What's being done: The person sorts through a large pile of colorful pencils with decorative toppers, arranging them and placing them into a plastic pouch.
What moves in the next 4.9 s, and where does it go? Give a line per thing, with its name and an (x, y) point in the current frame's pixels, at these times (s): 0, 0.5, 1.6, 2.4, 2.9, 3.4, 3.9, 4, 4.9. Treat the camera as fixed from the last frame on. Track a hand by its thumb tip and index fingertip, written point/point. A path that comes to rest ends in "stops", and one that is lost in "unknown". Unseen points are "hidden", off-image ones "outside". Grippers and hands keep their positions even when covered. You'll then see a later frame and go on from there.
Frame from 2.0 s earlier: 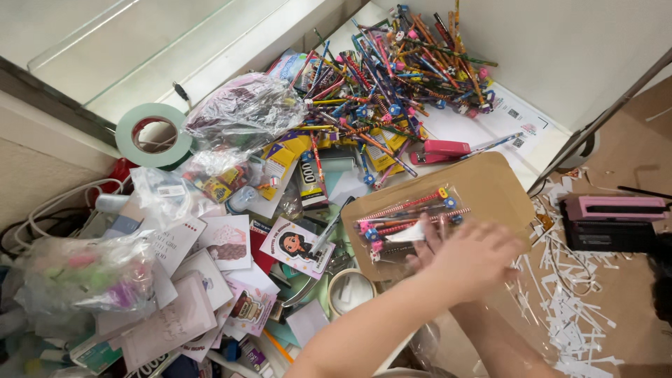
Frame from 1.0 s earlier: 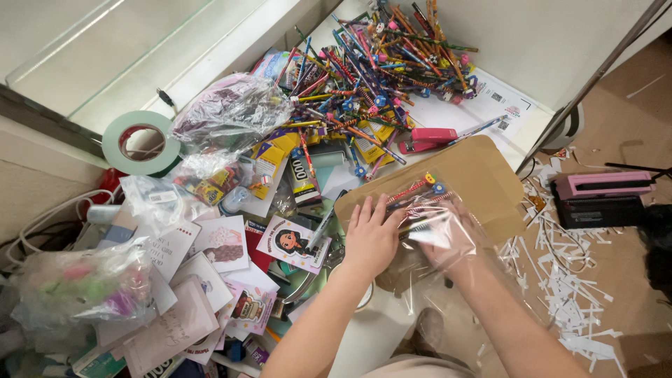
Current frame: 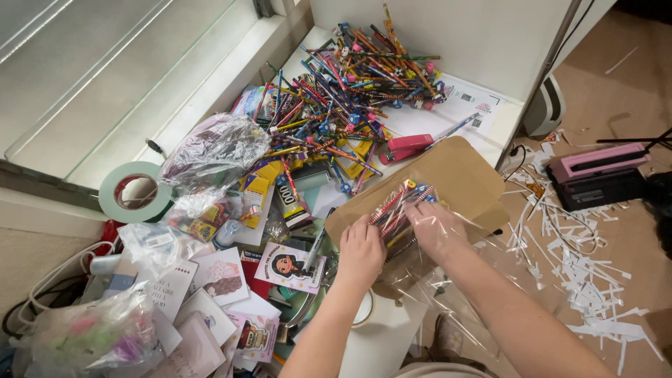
clear plastic pouch of pencils: (418, 239) (408, 243) (418, 238) (403, 236) (406, 233) (398, 231) stops
left hand: (381, 241)/(373, 233) (389, 211)/(379, 201) (402, 242)/(391, 210) (353, 264)/(354, 255) (371, 266)/(369, 254) (369, 268)/(368, 256) (373, 254)/(369, 236) (386, 244)/(375, 224) (394, 229)/(387, 217)
right hand: (414, 219)/(408, 210) (415, 223)/(412, 218) (422, 261)/(420, 232) (421, 261)/(421, 233) (421, 257)/(427, 222) (415, 259)/(412, 225) (411, 261)/(407, 226) (413, 264)/(409, 225) (407, 262)/(406, 227)

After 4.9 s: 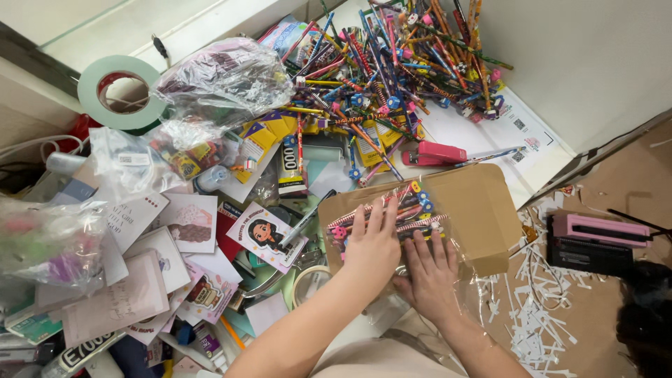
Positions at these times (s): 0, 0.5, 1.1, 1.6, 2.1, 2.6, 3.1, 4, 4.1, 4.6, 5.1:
left hand: (395, 237)/(392, 222) (383, 235)/(387, 221) (377, 234)/(384, 219) (350, 218)/(354, 200) (345, 232)/(339, 236) (348, 230)/(364, 227) (359, 241)/(361, 238) (381, 240)/(387, 231) (383, 245)/(388, 232) (390, 228)/(387, 226) (386, 259)/(386, 250)

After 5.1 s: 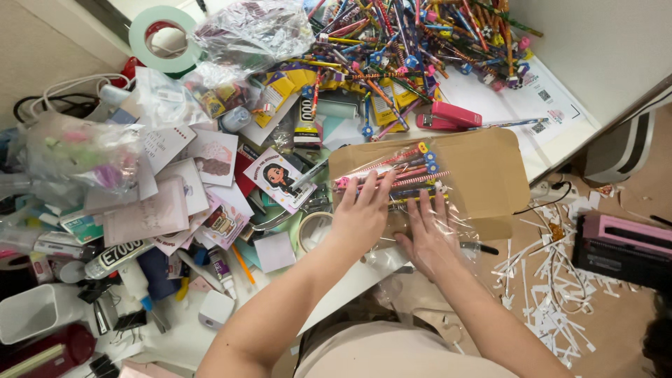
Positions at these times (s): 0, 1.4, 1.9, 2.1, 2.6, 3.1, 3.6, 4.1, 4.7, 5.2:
blue pencil with dark topper: hidden hidden hidden hidden (395, 107) (397, 115) (397, 150) (423, 159) (426, 182) (436, 200)
small white pencil topper: hidden hidden hidden hidden hidden hidden (495, 110) (464, 142) (479, 166) (473, 187)
left hand: (383, 202)/(385, 195) (416, 243)/(424, 219) (416, 249)/(437, 229) (402, 211)/(414, 195) (383, 120)/(375, 111) (397, 120)/(395, 116) (395, 157)/(401, 147) (404, 200)/(412, 185) (397, 221)/(407, 214) (397, 235)/(400, 228)

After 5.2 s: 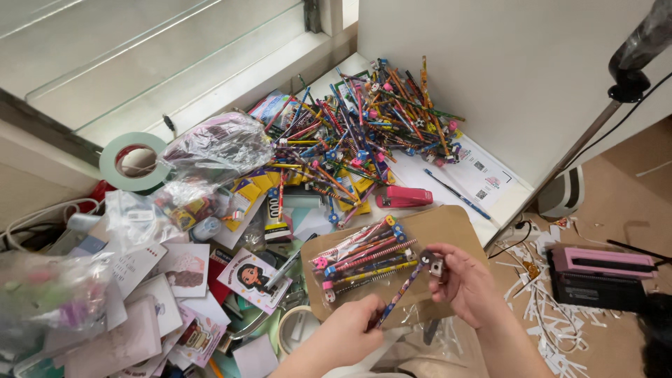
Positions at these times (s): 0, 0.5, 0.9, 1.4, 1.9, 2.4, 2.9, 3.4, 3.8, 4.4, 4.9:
clear plastic pouch of pencils: (373, 275) (373, 275) (379, 278) (382, 276) (373, 274) (373, 292) (379, 302) (374, 311) (369, 316) (378, 291) (370, 292)
blue pencil with dark topper: (404, 289) (419, 330) (532, 363) outside (467, 196) (464, 180) (590, 355) outside (426, 361) (410, 320) (382, 318)
small white pencil topper: (436, 268) (436, 326) outside hidden hidden hidden hidden hidden hidden hidden hidden
left hand: (374, 331)/(376, 323) (396, 367)/(405, 352) (389, 374)/(409, 348) outside/(400, 377) outside/(390, 367) (390, 364)/(388, 369) outside outside outside outside outside
right hand: (445, 261)/(430, 251) (435, 316)/(428, 303) (544, 359)/(534, 353) (521, 356)/(522, 376) (473, 204)/(475, 208) (464, 185)/(466, 185) (607, 337)/(592, 331) outside outside/(423, 356) (408, 346)/(402, 309) (401, 311)/(388, 300)

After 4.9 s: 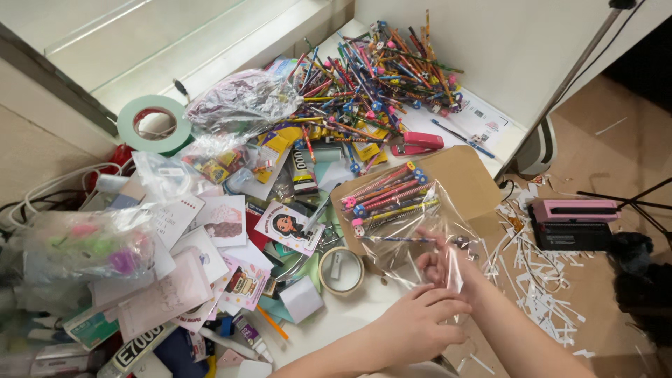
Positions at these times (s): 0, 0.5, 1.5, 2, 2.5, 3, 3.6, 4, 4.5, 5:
clear plastic pouch of pencils: (404, 223) (405, 221) (405, 221) (397, 212) (399, 206) (397, 205) (395, 204) (390, 206) (394, 204) (396, 209)
blue pencil with dark topper: (420, 240) (415, 251) (405, 226) (404, 213) (405, 205) (405, 205) (405, 205) (405, 205) (405, 205) hidden
bunch of pencils with pink, white and green toppers: hidden hidden hidden hidden hidden hidden hidden (407, 71) (409, 63) (392, 137)
left hand: (450, 330)/(459, 336) (468, 281)/(478, 262) (480, 290)/(487, 291) (436, 229)/(421, 199) (432, 237)/(426, 203) (430, 240)/(431, 211) (427, 215)/(432, 199) (417, 216)/(416, 198) (424, 220)/(432, 204) (406, 161)/(400, 146)
right hand: (435, 235)/(419, 231) (434, 230)/(430, 236) (421, 230)/(428, 208) (421, 243)/(419, 213) (516, 244)/(493, 241) (397, 128)/(393, 127) (433, 75)/(437, 82) (415, 81)/(423, 83) (423, 75)/(420, 76) (412, 163)/(403, 159)

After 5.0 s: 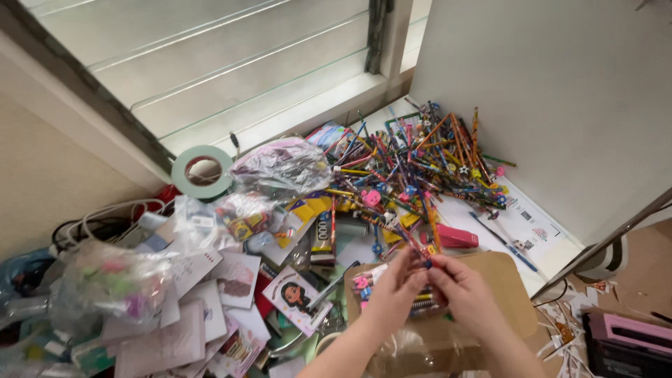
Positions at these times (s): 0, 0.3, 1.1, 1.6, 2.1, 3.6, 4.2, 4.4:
bunch of pencils with pink, white and green toppers: (415, 239) (420, 293) (390, 336) outside (425, 353) (376, 282) (379, 295) (381, 296)
blue pencil with yellow topper: hidden hidden hidden hidden hidden (482, 187) (389, 283) (392, 284)
left hand: (422, 274)/(422, 251) (397, 273)/(411, 258) (392, 316)/(401, 307) (436, 376)/(453, 371) (436, 359)/(443, 353) (385, 285)/(388, 275) (387, 281)/(390, 266) (391, 291)/(395, 272)
right hand: (432, 271)/(424, 262) (439, 314)/(428, 309) outside/(483, 359) outside/(437, 373) (431, 347)/(422, 332) (473, 210)/(483, 200) (410, 312)/(408, 305) (405, 314)/(404, 304)

